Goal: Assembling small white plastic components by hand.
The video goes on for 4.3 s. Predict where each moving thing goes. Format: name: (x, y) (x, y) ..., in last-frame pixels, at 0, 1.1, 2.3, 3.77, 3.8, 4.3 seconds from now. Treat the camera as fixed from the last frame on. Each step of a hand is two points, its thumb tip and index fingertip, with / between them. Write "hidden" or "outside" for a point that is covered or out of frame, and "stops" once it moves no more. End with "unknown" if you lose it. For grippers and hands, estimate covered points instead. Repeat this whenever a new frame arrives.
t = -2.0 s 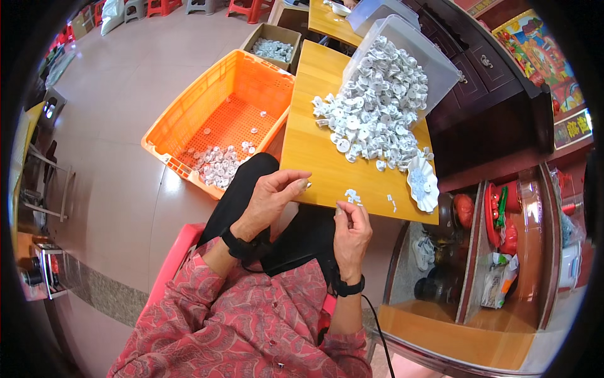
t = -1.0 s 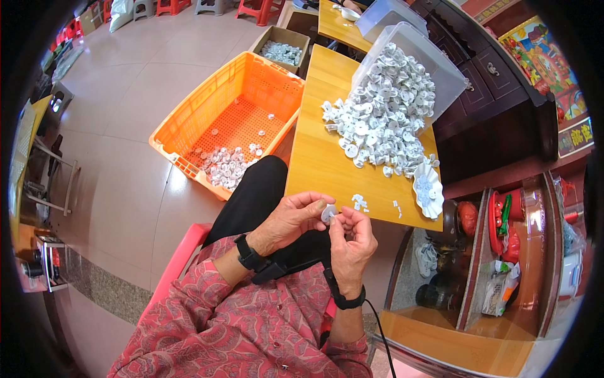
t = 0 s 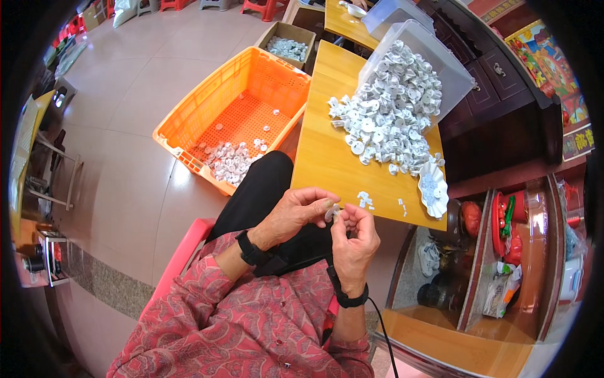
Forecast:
left hand: (327, 201)/(336, 200) (329, 202)/(336, 202) (326, 199)/(335, 202) (331, 221)/(338, 205) (331, 222)/(338, 205) (329, 216)/(336, 203)
right hand: (338, 216)/(348, 207) (338, 215)/(341, 214) (338, 215)/(341, 210) (338, 219)/(345, 222) (337, 219)/(345, 223) (342, 216)/(348, 218)

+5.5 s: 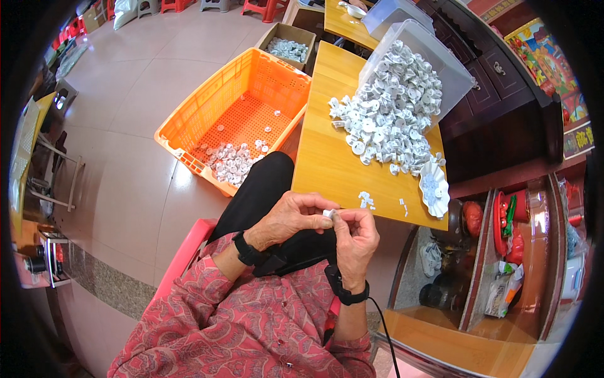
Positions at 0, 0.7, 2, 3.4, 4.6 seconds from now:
white round plastic part: (328, 215) (330, 213) (321, 205) (312, 207) (323, 208)
left hand: (331, 221)/(338, 208) (331, 221)/(340, 210) (322, 201)/(331, 198) (328, 207)/(328, 211) (323, 204)/(334, 198)

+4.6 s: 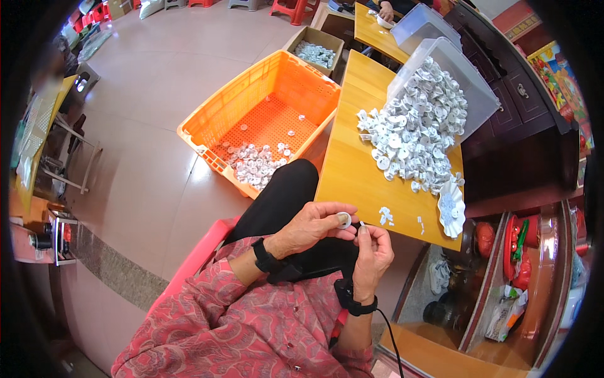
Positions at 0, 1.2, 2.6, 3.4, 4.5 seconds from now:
white round plastic part: (343, 220) (355, 228) hidden hidden hidden
tiny white plastic insert: (361, 223) hidden (358, 222) (348, 222) (347, 223)
left hand: (345, 216)/(355, 211) (351, 229)/(359, 221) (443, 285)/(450, 287) (462, 336)/(470, 329) outside/(411, 354)
right hand: (364, 229)/(363, 230) (363, 227)/(365, 228) (360, 227)/(360, 228) (350, 227)/(353, 227) (348, 227)/(351, 228)

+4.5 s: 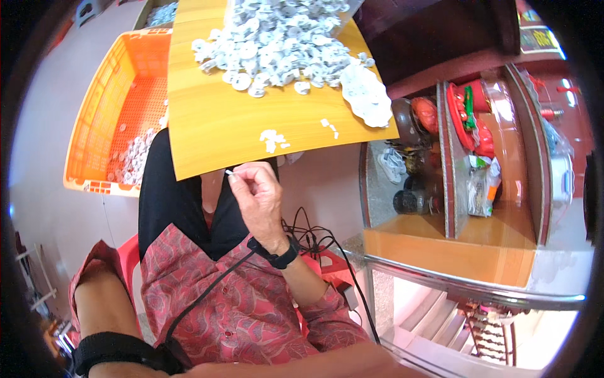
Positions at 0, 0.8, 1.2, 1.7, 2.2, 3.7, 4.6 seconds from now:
white round plastic part: (241, 82) (241, 82) (242, 81) (242, 78) (238, 146) (239, 170) (235, 170)
tiny white plastic insert: (229, 172) (250, 164) (250, 165) (258, 162) (260, 165) (247, 171) (243, 172)
left hand: outside (281, 218)/(301, 212) (233, 88)/(235, 80) (243, 91)/(238, 84) (228, 144)/(232, 145) (238, 180)/(242, 159) (230, 177)/(236, 160)
right hand: (234, 176)/(238, 175) (256, 171)/(258, 170) (254, 169)/(256, 171) (262, 166)/(263, 167) (264, 171)/(267, 170) (251, 177)/(256, 176) (244, 177)/(251, 175)

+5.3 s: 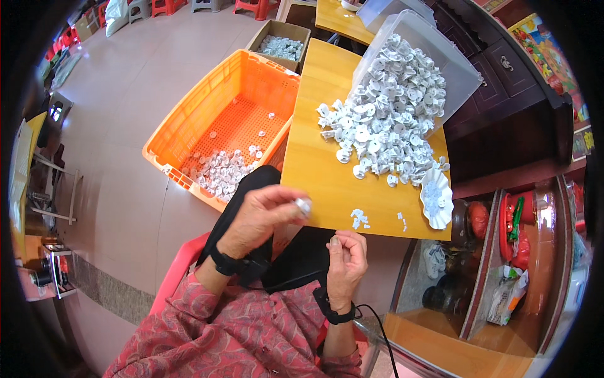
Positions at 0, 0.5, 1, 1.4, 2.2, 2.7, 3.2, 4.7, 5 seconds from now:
white round plastic part: (360, 171) (360, 171) (363, 170) (352, 185) (323, 225) (316, 219) (306, 210) (308, 205) (309, 199)
tiny white plastic insert: hidden hidden hidden hidden (346, 232) (340, 219) hidden hidden hidden
left hand: (298, 208)/(305, 196) (301, 156)/(294, 145) (357, 179)/(360, 174) (345, 182)/(346, 177) (320, 217)/(325, 215) (307, 210)/(315, 207) (297, 204)/(306, 201) (297, 203)/(309, 196) (294, 197)/(307, 189)
right hand: (335, 240)/(336, 240) (348, 238)/(350, 237) (360, 236)/(368, 227) (361, 235)/(365, 231) (348, 234)/(351, 228) (340, 223)/(344, 213) (347, 217)/(351, 212) (320, 213)/(322, 213) (317, 207)/(321, 209)

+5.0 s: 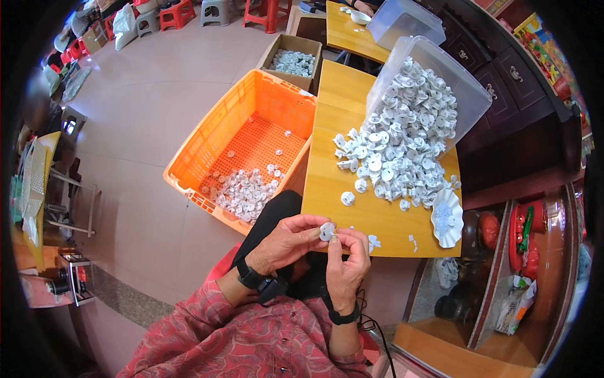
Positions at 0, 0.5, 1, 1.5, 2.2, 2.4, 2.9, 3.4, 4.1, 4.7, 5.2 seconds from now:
white round plastic part: (327, 232) (326, 234) (323, 235) (317, 231) (315, 231) (315, 229) (315, 229) (314, 229) (304, 219) hidden hidden
white round plastic part: (347, 198) (347, 198) (347, 198) (347, 198) (347, 198) (347, 198) (347, 198) (347, 198) (347, 198) (327, 209) (302, 221)
right hand: (334, 238)/(339, 240) (333, 239)/(339, 240) (328, 239)/(335, 240) (326, 236)/(330, 235) (322, 236)/(327, 234) (326, 234)/(330, 232) (324, 232)/(328, 231) (322, 232)/(326, 230) (326, 227)/(329, 222) (330, 214)/(333, 207) (337, 233)/(341, 226)

